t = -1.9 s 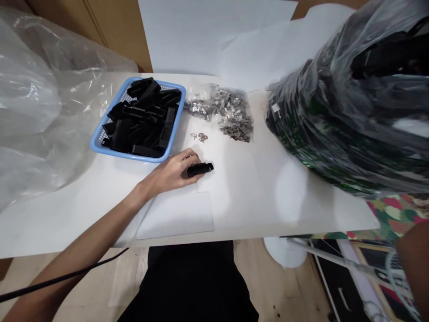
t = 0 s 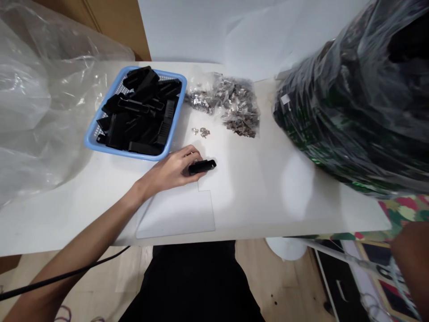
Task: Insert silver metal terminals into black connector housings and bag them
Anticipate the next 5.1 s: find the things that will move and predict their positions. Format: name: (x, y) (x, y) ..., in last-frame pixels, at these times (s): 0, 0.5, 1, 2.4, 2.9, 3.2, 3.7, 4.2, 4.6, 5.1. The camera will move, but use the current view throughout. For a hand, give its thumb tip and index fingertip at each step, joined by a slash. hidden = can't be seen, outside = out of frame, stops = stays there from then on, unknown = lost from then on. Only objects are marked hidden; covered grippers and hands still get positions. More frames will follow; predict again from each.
silver metal terminal: hidden hidden hidden hidden hidden hidden hidden (251, 132) (251, 132) (216, 153)
left hand: (205, 173)/(203, 166) (205, 174)/(203, 167) (204, 172)/(205, 164) (208, 172)/(206, 170) (207, 177)/(209, 170) (208, 176)/(213, 166) (200, 168)/(204, 158) (203, 166)/(205, 157) (201, 162)/(205, 154) (202, 169)/(209, 156)

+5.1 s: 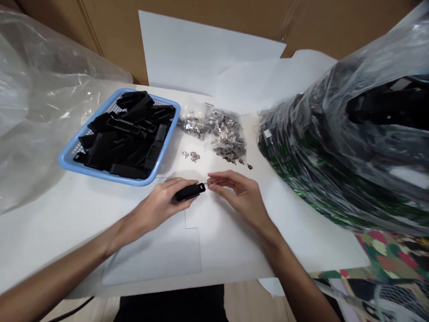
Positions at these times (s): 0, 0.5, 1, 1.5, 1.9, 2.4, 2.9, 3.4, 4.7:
black connector housing: (190, 191) (191, 196) (190, 194) (194, 198) (193, 196) (191, 189) (193, 194) (192, 193) (174, 198)
left hand: (192, 198)/(200, 184) (191, 201)/(202, 186) (190, 199)/(200, 185) (193, 202)/(203, 188) (193, 201)/(201, 186) (193, 198)/(200, 180) (197, 199)/(209, 190) (196, 197)/(207, 190) (185, 193)/(188, 185)
right hand: (209, 187)/(208, 180) (204, 191)/(205, 191) (206, 188)/(201, 186) (200, 190)/(201, 188) (204, 189)/(206, 187) (205, 194)/(203, 179) (205, 194)/(206, 168) (205, 192)/(204, 173) (190, 160)/(180, 158)

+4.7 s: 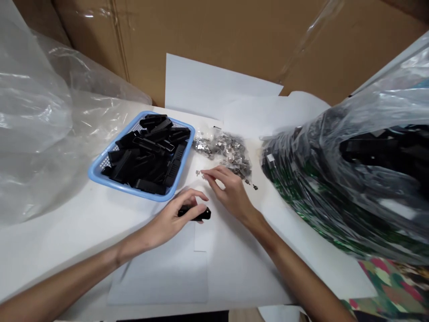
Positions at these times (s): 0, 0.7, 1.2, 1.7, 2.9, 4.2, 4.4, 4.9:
black connector housing: (194, 212) (199, 214) (201, 219) (203, 219) (199, 213) (197, 209) (196, 214) (392, 170)
left hand: (207, 208)/(206, 200) (202, 218)/(209, 210) (201, 220)/(210, 212) (202, 221)/(211, 213) (205, 217)/(209, 206) (209, 205)/(207, 212) (209, 208)/(204, 221) (179, 206)/(174, 192)
right hand: (207, 176)/(198, 174) (216, 208)/(214, 209) (213, 210)/(214, 207) (215, 209)/(217, 202) (212, 215)/(209, 211) (216, 215)/(206, 208) (215, 220)/(209, 218) (328, 199)/(352, 179)

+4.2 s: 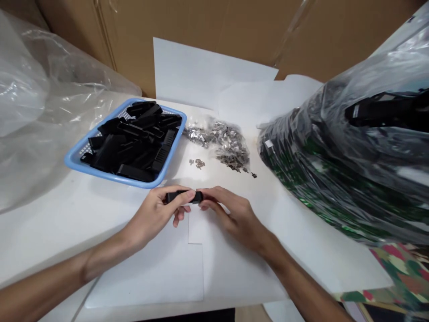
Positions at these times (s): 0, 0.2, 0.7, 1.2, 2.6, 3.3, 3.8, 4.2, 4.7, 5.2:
black connector housing: (185, 197) (185, 203) (412, 113) hidden hidden hidden hidden hidden hidden hidden
black connector housing: hidden hidden hidden hidden (214, 216) (216, 215) (213, 211) (207, 203) (211, 211) (212, 208)
silver metal terminal: hidden hidden hidden hidden hidden hidden (252, 173) (230, 201) (225, 204) (227, 204)
left hand: (198, 191)/(197, 201) (199, 195)/(195, 210) (158, 188)/(155, 175) (98, 153)/(101, 155) (219, 224)/(219, 200) (219, 222)/(217, 199) (218, 220)/(223, 206) (217, 206)/(217, 197) (216, 217)/(225, 205) (215, 215)/(228, 204)
right hand: (207, 203)/(195, 195) (206, 208)/(200, 206) (332, 165)/(360, 134) unknown

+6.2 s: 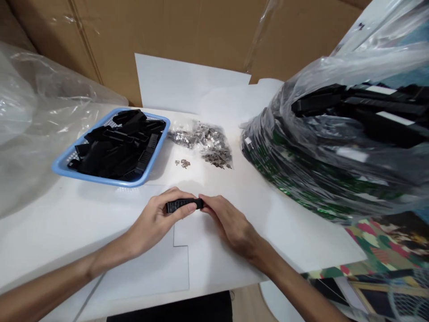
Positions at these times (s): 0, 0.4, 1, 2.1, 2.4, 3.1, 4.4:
black connector housing: (184, 205) (179, 210) (173, 204) (174, 198) (179, 203) (181, 205) (185, 207)
left hand: (196, 203)/(200, 202) (189, 216)/(191, 203) (188, 203)/(190, 204) (181, 200)/(183, 191) (184, 203)/(188, 192) (180, 205)/(188, 194) (184, 208)/(194, 200)
right hand: (208, 213)/(195, 196) (182, 173)/(175, 161) (173, 176)/(169, 179) (190, 196)/(194, 182) (192, 193)/(194, 184) (193, 196)/(191, 171) (198, 198)/(191, 171)

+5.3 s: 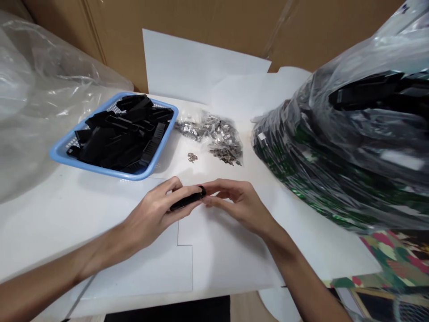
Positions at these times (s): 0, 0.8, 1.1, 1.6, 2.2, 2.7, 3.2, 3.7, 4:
black connector housing: (188, 199) (186, 199) (187, 201) (188, 202) (178, 197) (231, 159) outside outside outside
black connector housing: hidden hidden hidden hidden hidden hidden hidden (155, 168) (194, 202)
left hand: (192, 202)/(202, 188) (189, 205)/(202, 191) (189, 207)/(205, 193) (191, 208)/(206, 195) (191, 188)/(194, 200) (166, 163)/(167, 129) (114, 143)/(117, 142) (161, 145)/(175, 159) (208, 205)/(201, 201)
right hand: (201, 200)/(195, 187) (201, 201)/(195, 190) (201, 203)/(195, 194) (204, 205)/(200, 196) (207, 202)/(189, 189) (252, 181)/(260, 152) outside (178, 273)/(177, 260) (183, 263)/(185, 257)

